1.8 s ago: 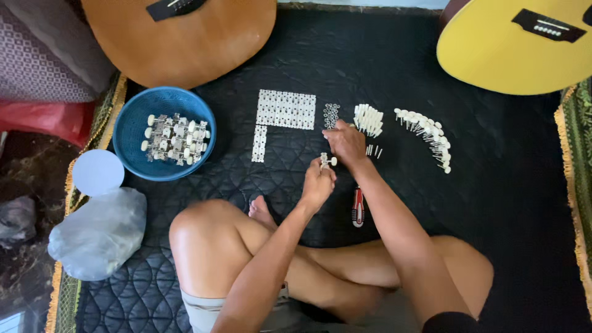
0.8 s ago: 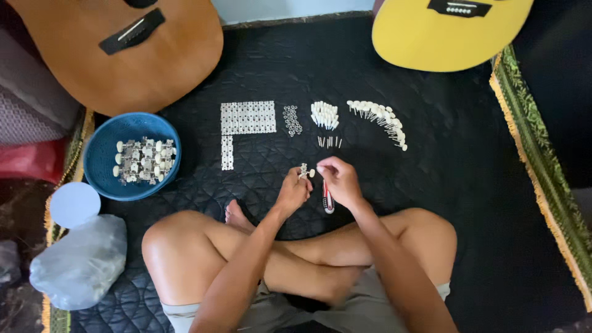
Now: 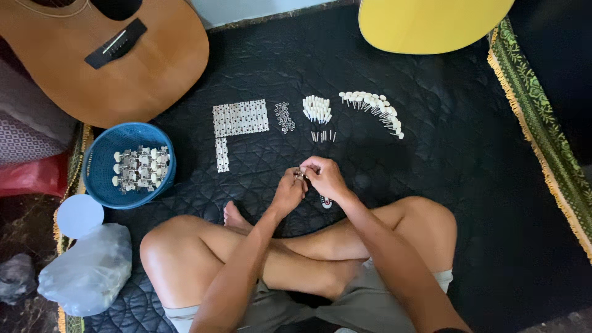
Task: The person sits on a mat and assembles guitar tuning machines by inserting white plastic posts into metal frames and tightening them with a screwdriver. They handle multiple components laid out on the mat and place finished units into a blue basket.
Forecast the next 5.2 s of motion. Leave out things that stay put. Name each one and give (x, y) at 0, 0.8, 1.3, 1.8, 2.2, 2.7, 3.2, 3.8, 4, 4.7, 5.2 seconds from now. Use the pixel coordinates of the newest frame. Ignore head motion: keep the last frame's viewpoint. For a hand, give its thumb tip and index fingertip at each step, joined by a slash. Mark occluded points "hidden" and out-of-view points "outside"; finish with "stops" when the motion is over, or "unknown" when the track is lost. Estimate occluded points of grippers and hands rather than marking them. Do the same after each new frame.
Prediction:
metal tuning machine frame with white knob: (300, 175) (301, 175) (301, 174) (301, 175) (299, 174) (294, 173) (295, 173) (296, 173) (297, 173) (289, 167) (287, 165)
flag-patterned screwdriver: (326, 198) (326, 198) (326, 198) (326, 198) (326, 198) (325, 165) (320, 173) (318, 175) stops
left hand: (298, 176)/(302, 173) (297, 179)/(302, 175) (298, 179)/(303, 174) (299, 180)/(305, 179) (298, 179)/(304, 178) (293, 179)/(298, 176) (294, 178)/(299, 177) (295, 179)/(301, 178) (295, 178)/(301, 179) (289, 176)/(280, 163) (287, 175)/(277, 159)
right hand: (304, 170)/(301, 166) (305, 169)/(303, 168) (304, 170)/(303, 168) (305, 171)/(303, 169) (321, 159)/(320, 159) (326, 175)/(329, 168) (321, 180)/(323, 170) (319, 182)/(319, 174) (320, 181)/(319, 173) (314, 185)/(318, 172) (313, 183)/(317, 173)

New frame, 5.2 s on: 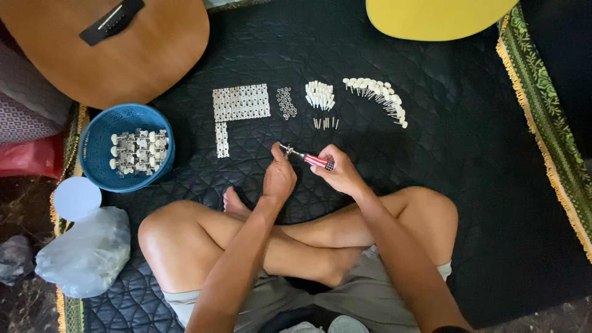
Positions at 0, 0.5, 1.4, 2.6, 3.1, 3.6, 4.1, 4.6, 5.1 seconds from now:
right hand: (314, 170)/(318, 159) (315, 162)/(315, 160) (318, 159)/(317, 157) (317, 162)/(323, 147) (317, 162)/(323, 147) (322, 162)/(322, 150) (323, 160)/(325, 150) (322, 155)/(323, 153) (322, 152)/(322, 160)

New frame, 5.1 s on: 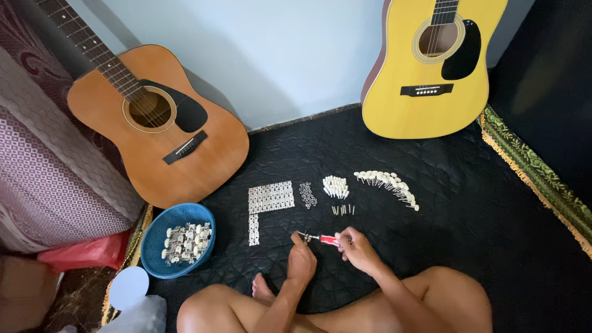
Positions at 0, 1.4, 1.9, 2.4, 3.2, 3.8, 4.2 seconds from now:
right hand: (337, 235)/(339, 243) (336, 239)/(337, 246) (335, 239)/(336, 246) (335, 241)/(337, 248) (335, 249)/(335, 233) (334, 250)/(335, 234) (336, 243)/(332, 243)

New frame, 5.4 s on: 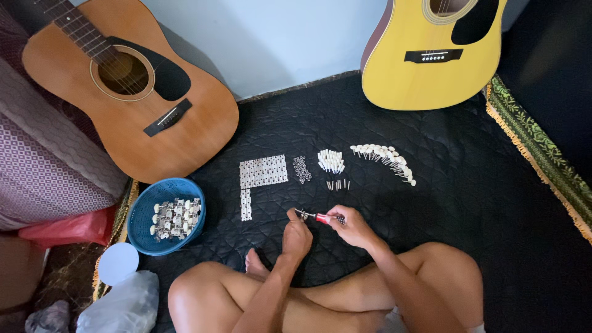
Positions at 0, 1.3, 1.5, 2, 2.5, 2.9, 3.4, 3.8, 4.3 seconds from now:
flag-patterned screwdriver: (325, 218) (323, 217) (325, 218) (326, 219) (327, 220) (328, 220) (339, 222) stops
left hand: (304, 222)/(296, 213) (300, 226)/(296, 215) (303, 224)/(294, 209) (303, 224)/(295, 210) (306, 224)/(298, 209) (306, 219)/(299, 207) (301, 215)/(306, 208) (304, 209)/(309, 205) (299, 212)/(305, 207)
right hand: (327, 218)/(327, 216) (330, 219)/(326, 217) (326, 227)/(326, 213) (329, 219)/(328, 217) (327, 226)/(327, 221) (325, 218)/(326, 221) (356, 200)/(360, 196) (425, 180)/(429, 174) (413, 186)/(416, 184)

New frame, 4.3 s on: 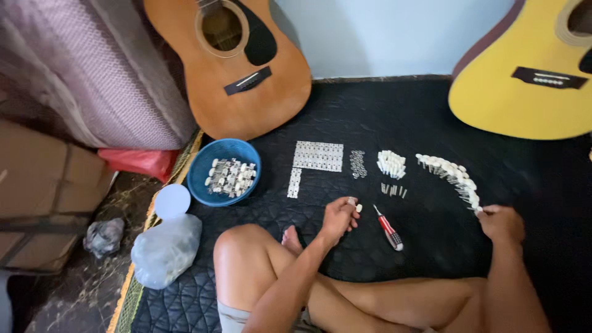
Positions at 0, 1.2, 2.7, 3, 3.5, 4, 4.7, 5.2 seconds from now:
metal tuning machine frame with white knob: (352, 203) (355, 205) (355, 243) (352, 247) (367, 249) (339, 240) (328, 216) (364, 165)
white-knobbed tuning key: (477, 210) (384, 249) (333, 296) (339, 293) (359, 299) (326, 303) (330, 248) (379, 162)
left hand: (352, 205)/(359, 201) (356, 211)/(362, 211) (349, 254)/(363, 250) (345, 255)/(360, 250) (357, 265)/(371, 261) (339, 251)/(350, 247) (328, 226)/(338, 221) (365, 178)/(372, 169)
right hand: (479, 213)/(482, 212) (385, 242)/(384, 234) (355, 264)/(346, 262) (356, 261)/(350, 261) (372, 257)/(370, 255) (348, 259)/(343, 255) (371, 237)/(366, 238) (418, 193)/(421, 184)

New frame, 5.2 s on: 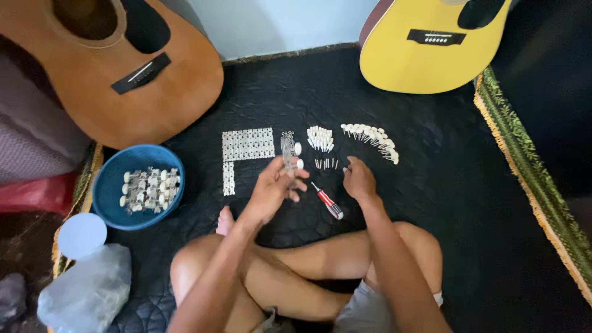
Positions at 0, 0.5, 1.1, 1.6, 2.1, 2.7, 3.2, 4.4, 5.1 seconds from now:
metal tuning machine frame with white knob: (289, 159) (298, 160) (293, 171) (301, 167) (303, 171) (311, 174) (313, 181) (271, 147) (288, 158)
white-knobbed tuning key: (298, 164) (307, 158) (300, 168) (310, 164) (313, 171) (320, 175) (322, 182) (279, 146) (296, 158)
thin metal pin: hidden (335, 164) (333, 172) (330, 179) hidden hidden hidden hidden hidden
left hand: (291, 172)/(297, 161) (305, 165)/(307, 156) (297, 177)/(297, 166) (304, 172)/(306, 161) (308, 178)/(306, 165) (315, 179)/(313, 168) (320, 187)/(318, 181) (275, 153)/(269, 145) (292, 166)/(287, 155)
right hand: (346, 169)/(348, 159) (335, 171)/(337, 162) (337, 175)/(337, 172) (334, 179)/(333, 180) (318, 170)/(312, 160) (314, 178)/(311, 172) (315, 186)/(311, 178) (290, 160)/(296, 158) (327, 168)/(327, 164)

